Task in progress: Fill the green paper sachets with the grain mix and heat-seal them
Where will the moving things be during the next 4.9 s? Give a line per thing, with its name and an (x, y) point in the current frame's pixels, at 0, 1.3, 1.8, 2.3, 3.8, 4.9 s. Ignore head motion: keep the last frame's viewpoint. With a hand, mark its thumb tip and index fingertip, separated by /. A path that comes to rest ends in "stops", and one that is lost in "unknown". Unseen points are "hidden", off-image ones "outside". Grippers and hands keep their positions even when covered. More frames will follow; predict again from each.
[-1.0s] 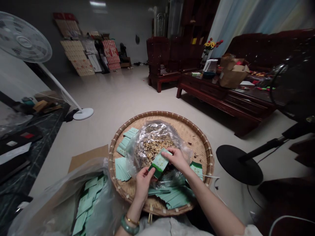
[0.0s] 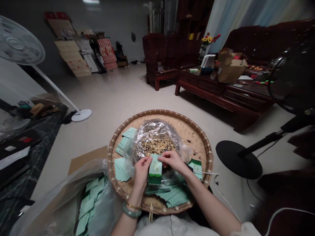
black handheld heat sealer: (187, 166) (170, 160) (168, 158) (169, 153) (167, 160) (176, 152)
left hand: (153, 158)/(152, 158) (167, 176)/(165, 170) (166, 178)/(164, 172) (158, 175)/(158, 173) (155, 154)/(156, 153) (152, 157)/(149, 153)
right hand: (157, 158)/(161, 162) (171, 165)/(166, 157) (168, 160)/(164, 156) (167, 154)/(164, 151) (164, 163)/(161, 158) (173, 157)/(173, 147)

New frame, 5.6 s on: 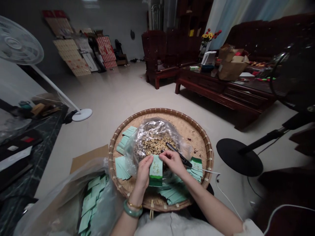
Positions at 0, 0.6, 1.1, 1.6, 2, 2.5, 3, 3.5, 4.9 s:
green paper sachet: (156, 170) (84, 184) hidden hidden hidden hidden hidden hidden hidden
green paper sachet: hidden hidden (153, 186) (159, 176) (157, 182) (153, 189) (148, 193) stops
green paper sachet: hidden hidden hidden hidden hidden hidden hidden (152, 176) (147, 199)
left hand: (155, 156)/(156, 159) (97, 181)/(107, 160) (137, 161)/(141, 155) (152, 169)/(151, 161) (148, 170)/(151, 169) (146, 173)/(148, 176) (144, 181)/(145, 175) (145, 168)/(143, 162) (165, 171)/(164, 176)
right hand: (159, 155)/(160, 159) (157, 189)/(158, 187) (164, 184)/(161, 186) (164, 180)/(163, 170) (162, 185)/(157, 171) (162, 183)/(156, 181) (158, 194)/(154, 191) (159, 176)/(162, 176) (154, 194)/(153, 186)

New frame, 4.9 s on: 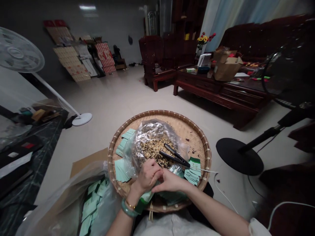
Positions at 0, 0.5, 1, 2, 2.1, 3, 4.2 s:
green paper sachet: (145, 199) (157, 165) (154, 162) (143, 164) (142, 164) (147, 160) (150, 159)
left hand: (162, 171)/(162, 176) (145, 159)/(151, 158) (152, 169)/(150, 155) (146, 168)/(138, 161) (146, 168)/(139, 160) (150, 163)/(144, 156) (152, 162)/(148, 153)
right hand: (152, 195)/(152, 187) (159, 168)/(154, 165) (154, 159)/(150, 164) (150, 159)/(142, 147) (149, 155)/(143, 148) (155, 145)/(152, 143) (156, 153)/(148, 148)

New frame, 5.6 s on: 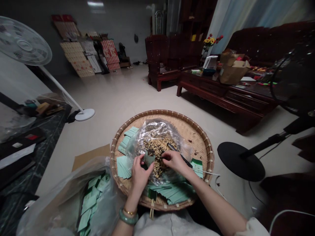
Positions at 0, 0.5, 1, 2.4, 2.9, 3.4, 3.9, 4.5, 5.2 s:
green paper sachet: (148, 161) (151, 159) (152, 158) (151, 159) (154, 160) (157, 164) (157, 164) (155, 165) (158, 174)
left hand: (151, 162)/(145, 155) (153, 162)/(148, 154) (154, 161)/(149, 153) (155, 162)/(150, 153) (160, 167)/(157, 161) (162, 170)/(160, 164) (163, 170)/(160, 164) (159, 169)/(156, 163) (157, 163)/(158, 165)
right hand: (164, 161)/(161, 159) (161, 148)/(161, 146) (161, 146)/(156, 143) (157, 160)/(158, 159) (163, 157)/(161, 156) (164, 163)/(163, 160) (164, 162)/(162, 162) (166, 147)/(165, 147) (154, 159)/(162, 163)

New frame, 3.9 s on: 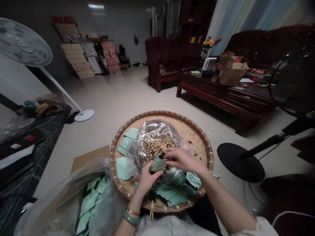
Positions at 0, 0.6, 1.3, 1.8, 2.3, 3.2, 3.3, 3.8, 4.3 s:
black handheld heat sealer: (184, 160) (184, 160) (184, 160) (184, 160) (172, 151) (172, 158) stops
green paper sachet: (157, 165) (155, 167) (159, 175) (160, 179) (158, 171) (163, 173) (162, 173) (161, 171) (160, 170)
left hand: (163, 171)/(160, 165) (160, 171)/(156, 165) (157, 164)/(158, 167) (163, 168)/(161, 170) (164, 168)/(162, 167) (168, 170)/(166, 168) (168, 170)/(167, 168) (166, 171)/(165, 170) (165, 170)/(163, 169)
right hand: (164, 163)/(162, 163) (166, 148)/(166, 148) (154, 160)/(162, 164) (154, 161)/(155, 164) (167, 150)/(166, 149) (171, 165)/(167, 157) (170, 164)/(166, 158) (169, 161)/(167, 156) (171, 162)/(168, 155)

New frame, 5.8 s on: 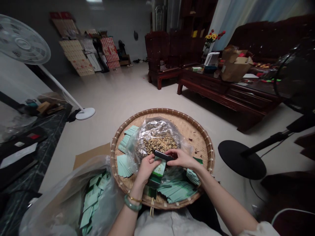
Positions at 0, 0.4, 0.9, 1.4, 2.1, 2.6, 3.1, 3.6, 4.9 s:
black handheld heat sealer: (168, 159) (175, 148) (178, 153) stops
green paper sachet: (149, 191) (149, 191) (149, 191) (149, 191) (143, 181) (154, 162) (157, 167) (159, 161) (153, 166)
green paper sachet: (158, 170) (154, 164) (158, 170) (159, 169) hidden hidden hidden hidden hidden
left hand: (163, 161)/(162, 156) (158, 158)/(155, 154) (158, 157)/(157, 157) (158, 163)/(161, 160) (123, 161)/(126, 154) (158, 161)/(157, 160) (161, 166)/(161, 165) (154, 164)/(154, 160) (152, 169)/(152, 160)
right hand: (167, 164)/(164, 156) (170, 155)/(170, 144) (160, 157)/(160, 157) (163, 151)/(161, 152) (150, 181)/(151, 183) (161, 163)/(161, 153) (161, 161)/(155, 155) (159, 165)/(158, 163) (169, 154)/(166, 160)

